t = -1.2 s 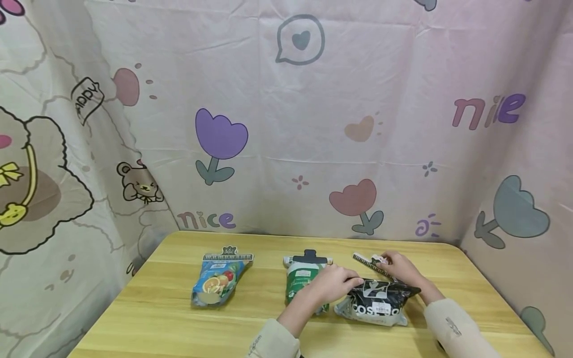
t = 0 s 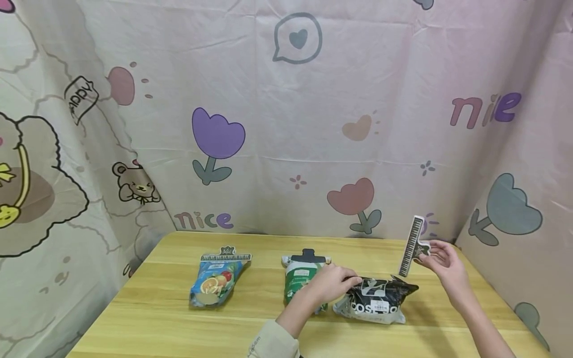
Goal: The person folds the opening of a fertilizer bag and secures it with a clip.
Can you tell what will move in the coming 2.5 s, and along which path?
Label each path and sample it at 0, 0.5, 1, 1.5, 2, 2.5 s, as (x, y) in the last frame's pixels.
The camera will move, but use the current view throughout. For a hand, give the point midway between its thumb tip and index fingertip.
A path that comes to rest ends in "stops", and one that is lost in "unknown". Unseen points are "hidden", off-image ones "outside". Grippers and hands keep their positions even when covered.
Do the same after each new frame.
piano-key patterned bag clip: (413, 247) (423, 252) (416, 263) (399, 269) (369, 275) hidden
right hand: (422, 252) (432, 259) (429, 269) (409, 271) (381, 276) unknown

